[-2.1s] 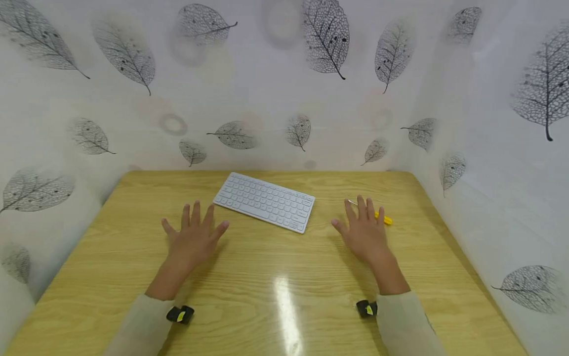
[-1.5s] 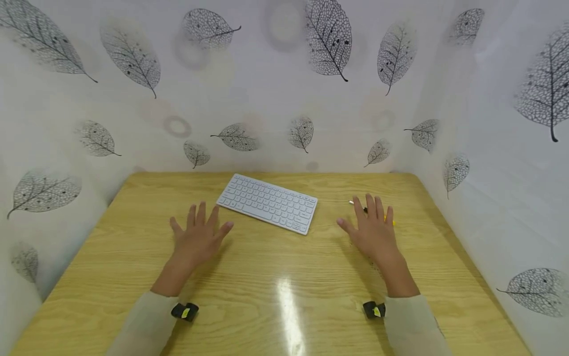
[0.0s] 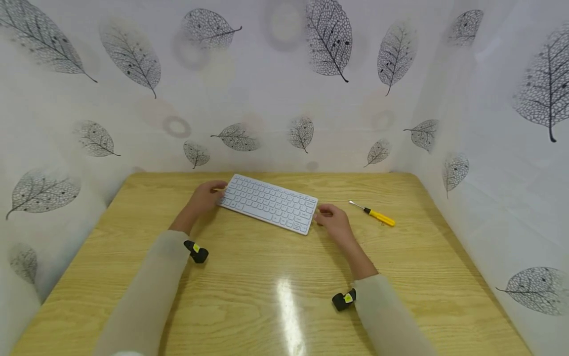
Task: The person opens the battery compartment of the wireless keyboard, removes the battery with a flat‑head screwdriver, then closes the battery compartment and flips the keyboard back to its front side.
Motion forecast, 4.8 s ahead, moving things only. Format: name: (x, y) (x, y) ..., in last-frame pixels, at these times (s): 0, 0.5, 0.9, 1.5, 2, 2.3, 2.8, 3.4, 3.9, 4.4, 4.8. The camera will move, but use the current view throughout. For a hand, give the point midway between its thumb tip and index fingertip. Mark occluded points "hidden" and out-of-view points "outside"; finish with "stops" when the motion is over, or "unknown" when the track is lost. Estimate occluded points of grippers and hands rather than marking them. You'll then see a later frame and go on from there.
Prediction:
white wireless keyboard: (268, 204) (268, 204) (267, 204) (267, 203) (267, 207) (268, 210) (272, 216) (278, 223) (282, 232) (284, 237) (284, 236)
left hand: (224, 188) (225, 187) (226, 186) (226, 185) (224, 193) (223, 199) (224, 210) (228, 221) (230, 229) (232, 233) (231, 224)
right hand: (316, 211) (311, 213) (310, 214) (310, 214) (312, 214) (315, 213) (319, 213) (325, 218) (331, 226) (334, 231) (336, 237)

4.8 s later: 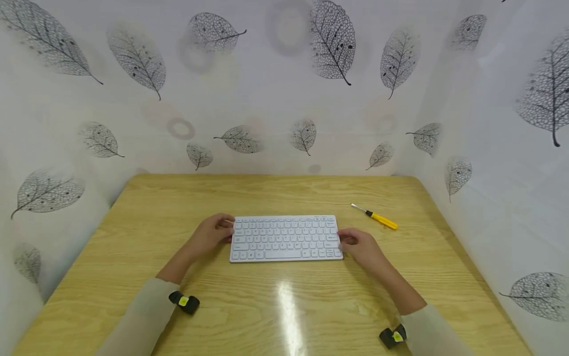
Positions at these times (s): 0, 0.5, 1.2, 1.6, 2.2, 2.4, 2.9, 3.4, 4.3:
white wireless keyboard: (286, 238) (285, 238) (286, 238) (286, 238) (284, 234) (284, 234) (282, 230) (276, 221) (273, 210)
left hand: (233, 226) (235, 222) (234, 222) (235, 219) (233, 212) (233, 211) (232, 204) (232, 188) (243, 170)
right hand: (338, 239) (340, 247) (339, 247) (339, 248) (338, 248) (339, 248) (336, 248) (325, 247) (291, 227)

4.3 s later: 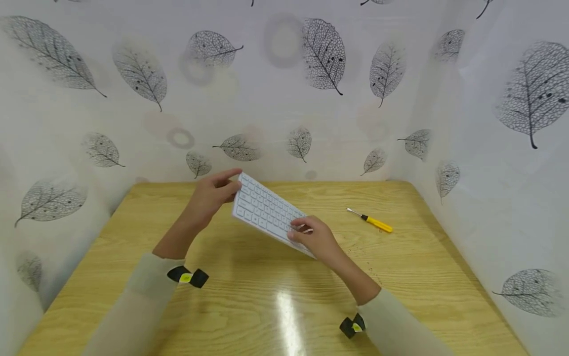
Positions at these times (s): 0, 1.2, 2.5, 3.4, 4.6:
white wireless keyboard: (270, 214) (260, 205) (285, 206) (295, 206) (319, 211)
left hand: (241, 176) (246, 158) (290, 153) (307, 158) (307, 209)
right hand: (288, 230) (259, 210) (288, 179) (306, 182) (355, 193)

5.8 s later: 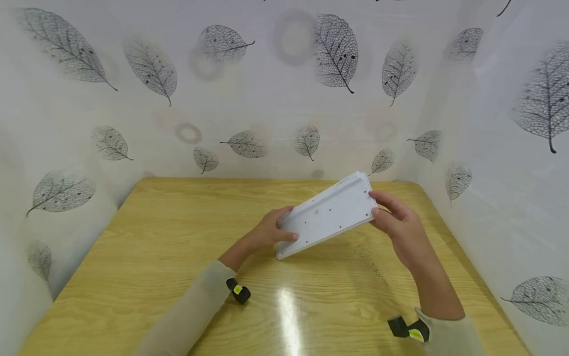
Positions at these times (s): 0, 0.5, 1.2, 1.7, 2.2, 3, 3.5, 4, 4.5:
white wireless keyboard: (325, 216) (311, 221) (300, 227) (295, 231) (293, 233) stops
small white battery cover: (350, 182) (340, 192) (333, 203) (327, 211) (325, 215) stops
left hand: (296, 221) (277, 221) (264, 221) (260, 221) stops
right hand: (370, 203) (356, 213) (347, 227) (340, 236) (337, 240) (338, 244) (339, 245) (338, 241) (338, 221)

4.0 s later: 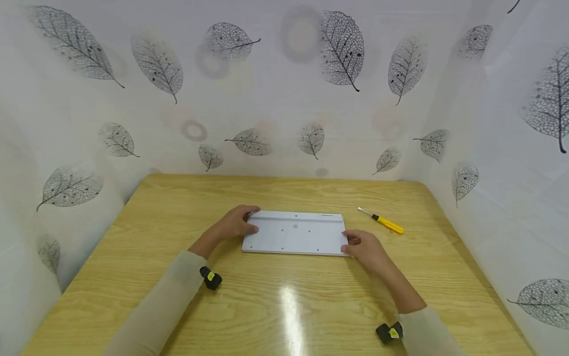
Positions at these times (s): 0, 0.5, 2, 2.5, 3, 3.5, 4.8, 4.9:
left hand: (259, 219) (259, 219) (295, 212) (306, 214) (324, 217) stops
right hand: (342, 240) (342, 219) (337, 216) stops

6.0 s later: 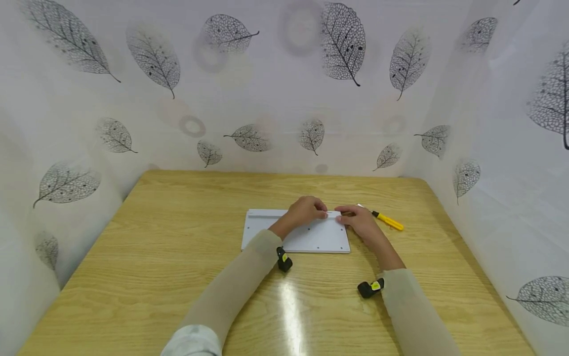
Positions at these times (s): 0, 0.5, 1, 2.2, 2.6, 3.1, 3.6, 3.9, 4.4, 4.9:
small white battery cover: (331, 214) (330, 213) (324, 204) (264, 195) (257, 196) stops
left hand: (327, 214) (327, 213) (322, 203) (262, 193) (255, 194) (253, 194) (253, 193) (256, 191) (279, 197) (303, 207)

